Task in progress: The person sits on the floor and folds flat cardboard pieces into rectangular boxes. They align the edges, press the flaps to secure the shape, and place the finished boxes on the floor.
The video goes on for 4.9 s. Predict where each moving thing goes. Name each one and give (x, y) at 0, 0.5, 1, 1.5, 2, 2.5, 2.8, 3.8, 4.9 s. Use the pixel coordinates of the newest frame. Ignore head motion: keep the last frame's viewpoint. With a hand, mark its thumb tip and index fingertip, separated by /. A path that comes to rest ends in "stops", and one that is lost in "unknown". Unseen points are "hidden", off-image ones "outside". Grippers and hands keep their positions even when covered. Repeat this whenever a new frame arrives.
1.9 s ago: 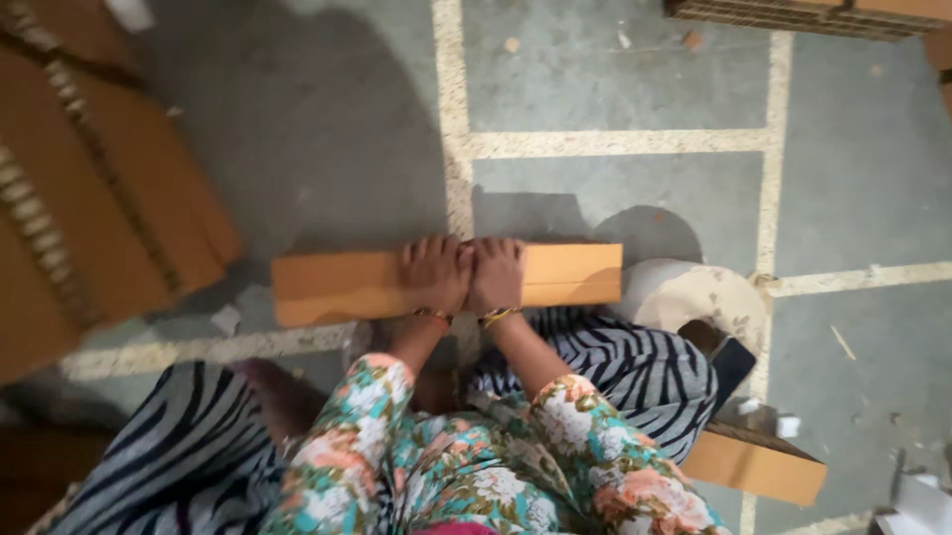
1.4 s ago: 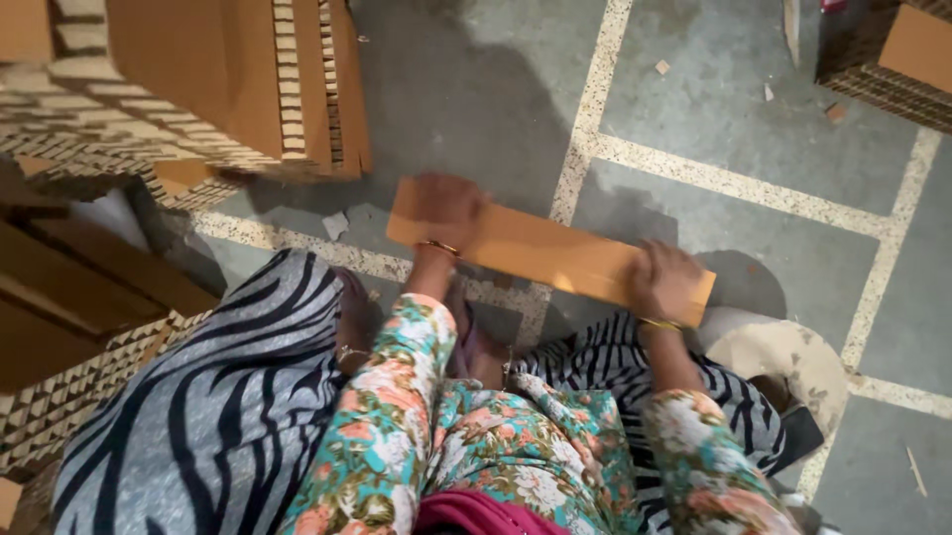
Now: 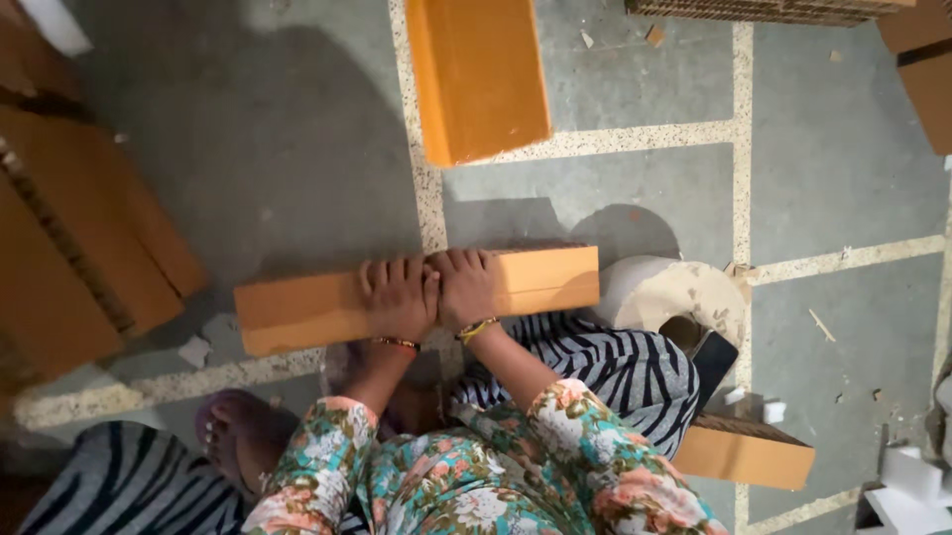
left hand: (436, 273)/(418, 255) (434, 272)/(417, 261) (280, 276)/(272, 271) (242, 271)/(240, 275) (304, 289)/(285, 272) (464, 246)/(450, 246) (467, 238)/(453, 242) (246, 270)/(239, 277) (449, 262)/(434, 258)
right hand: (430, 273)/(430, 261) (429, 274)/(428, 264) (585, 232)/(589, 233) (584, 230)/(587, 244) (510, 244)/(517, 236) (459, 247)/(461, 247) (465, 248)/(466, 247) (581, 229)/(586, 236) (443, 262)/(445, 253)

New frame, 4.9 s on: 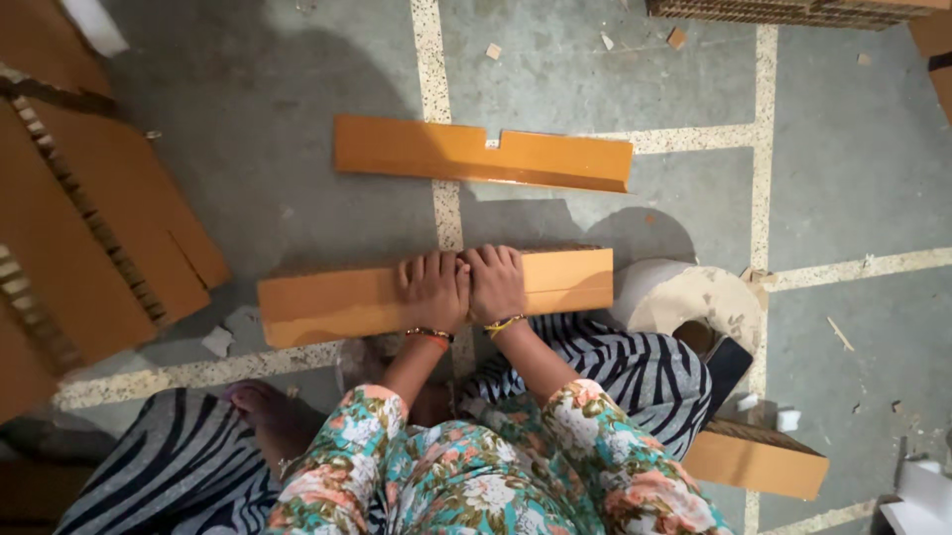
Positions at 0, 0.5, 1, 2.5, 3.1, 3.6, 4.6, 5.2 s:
left hand: (467, 266)/(453, 262) (399, 267)/(390, 263) (249, 264)/(262, 281) (450, 270)/(439, 259) (294, 235)/(275, 245) (309, 220)/(302, 232) (468, 267)/(453, 255) (321, 255)/(312, 261)
right hand: (462, 267)/(464, 258) (508, 262)/(518, 241) (603, 234)/(606, 238) (452, 264)/(453, 258) (602, 239)/(605, 243) (600, 231)/(601, 237) (463, 263)/(465, 250) (560, 243)/(573, 230)

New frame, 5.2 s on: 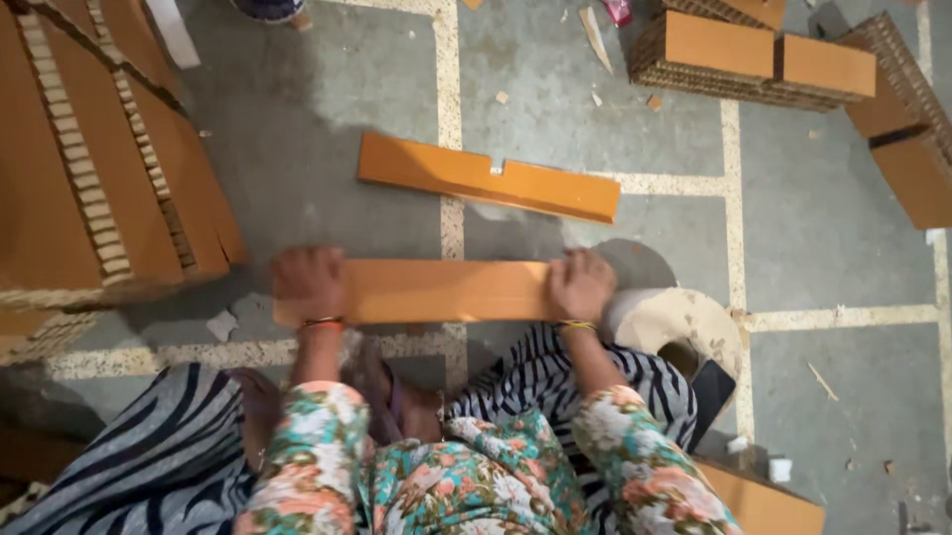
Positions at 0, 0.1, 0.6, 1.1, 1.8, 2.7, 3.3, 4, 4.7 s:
long honeycomb cardboard block: (440, 290) (440, 291) (435, 291) (440, 289) (439, 289) (434, 290) (437, 290) (438, 287) (489, 268)
left hand: (336, 252)/(327, 258) (303, 244)/(294, 251) (282, 239)/(283, 257) (402, 264)/(386, 257) (481, 268)/(469, 262) (281, 254)/(277, 249) (331, 256)/(318, 252) (448, 260)/(436, 259) (504, 301)/(507, 231)
right hand: (555, 260)/(567, 251) (578, 258)/(586, 259) (579, 250)/(580, 258) (515, 255)/(523, 257) (481, 264)/(484, 259) (593, 256)/(592, 266) (552, 257)/(563, 248) (451, 261)/(455, 255) (479, 336)/(512, 306)

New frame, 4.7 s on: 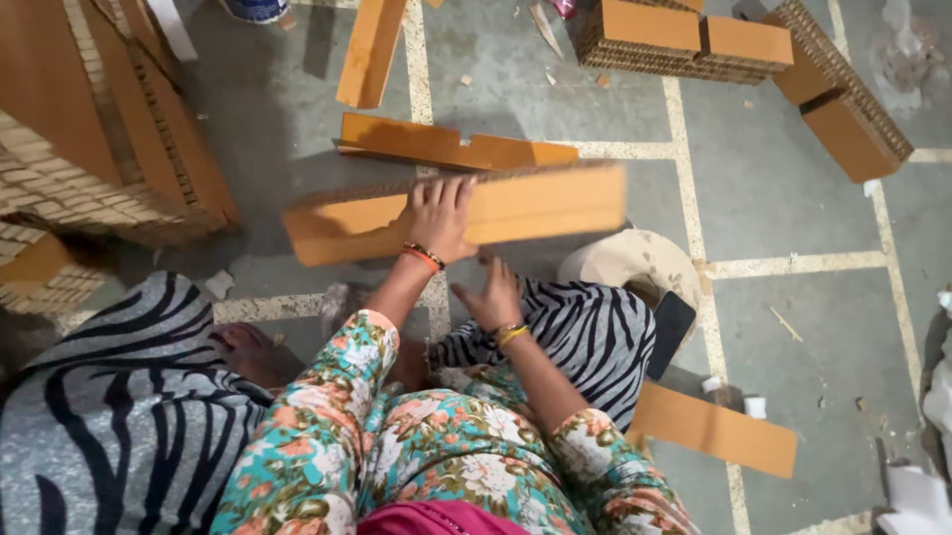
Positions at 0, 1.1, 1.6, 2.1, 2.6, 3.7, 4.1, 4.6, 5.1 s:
long honeycomb cardboard block: (458, 211) (421, 232) (426, 235) (423, 229) (428, 226) (399, 156) stops
notched orange folded cardboard strip: (458, 152) (458, 152) (458, 152) (460, 151) (484, 149) (410, 148) (493, 151) (541, 180) (484, 184)
left hand: (475, 246)/(471, 176) (391, 276)/(406, 204) (382, 274)/(407, 213) (383, 273)/(405, 211) (383, 274)/(407, 208) (438, 186)/(426, 146) (430, 199)/(473, 191) (451, 362)/(520, 327) (508, 245)/(462, 110)
right hand: (458, 287)/(485, 258) (484, 279)/(470, 212) (539, 272)/(522, 227) (493, 199)/(505, 136) (502, 186)/(513, 131) (458, 247)/(475, 211) (589, 183)/(573, 137) (522, 261)/(558, 116) (486, 256)/(481, 182)

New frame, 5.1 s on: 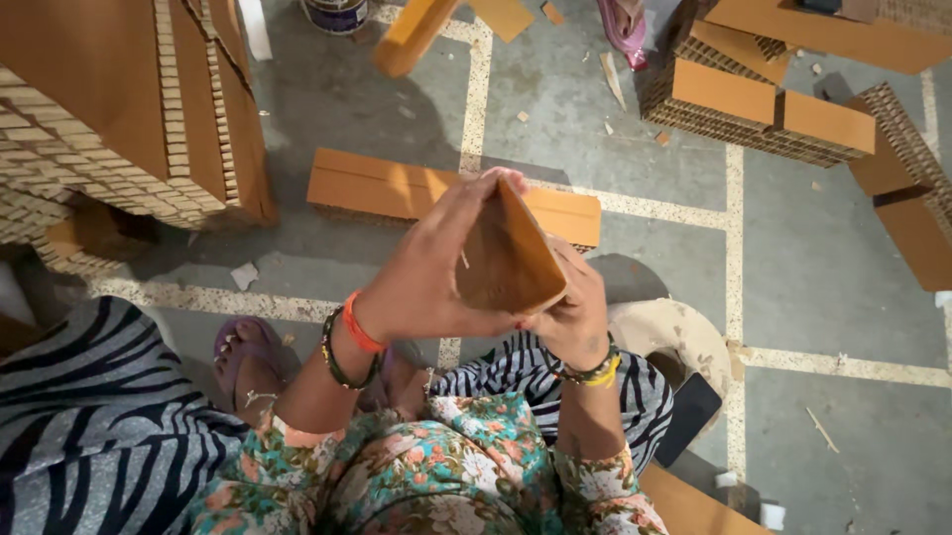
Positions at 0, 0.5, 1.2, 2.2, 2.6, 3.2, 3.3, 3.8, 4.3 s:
notched orange folded cardboard strip: (509, 260) (524, 231) (506, 238) (511, 228) (515, 221) (499, 199) (497, 207) (505, 224) (523, 214)
left hand: (525, 320)/(502, 172) (543, 287)/(520, 192) (531, 285)/(498, 175) (526, 268)/(493, 178) (514, 294)/(472, 181) (511, 247)/(484, 166) (500, 262)/(469, 166) (485, 310)/(463, 197) (524, 259)/(485, 212)
right hand: (502, 318)/(511, 238) (548, 298)/(543, 283) (537, 298)/(535, 281) (535, 278)/(529, 266) (511, 294)/(518, 276) (516, 258)/(518, 238) (508, 275)/(508, 252) (495, 313)/(499, 292) (521, 262)/(524, 262)

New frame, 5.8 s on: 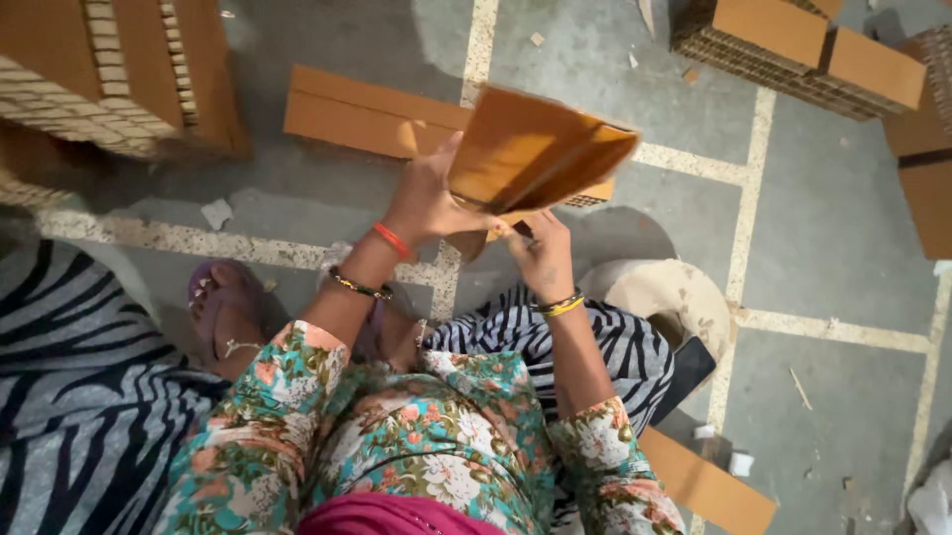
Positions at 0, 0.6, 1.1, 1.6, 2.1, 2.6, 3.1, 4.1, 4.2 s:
notched orange folded cardboard strip: (528, 160) (533, 162) (567, 215) (539, 136) (512, 140) (521, 125) (542, 118) (581, 131) (586, 130)
left hand: (505, 218)/(492, 145) (481, 257)/(451, 155) (510, 238)/(482, 182) (495, 233)/(464, 155) (503, 239)/(477, 144) (513, 203)/(475, 149) (528, 218)/(490, 118) (530, 251)/(505, 168) (535, 233)/(502, 168)
right hand: (500, 228)/(506, 218) (495, 252)/(497, 235) (505, 242)/(501, 232) (495, 245)/(497, 223) (498, 258)/(490, 237) (508, 214)/(509, 208) (507, 257)/(501, 231) (523, 252)/(520, 230) (521, 239)/(526, 228)

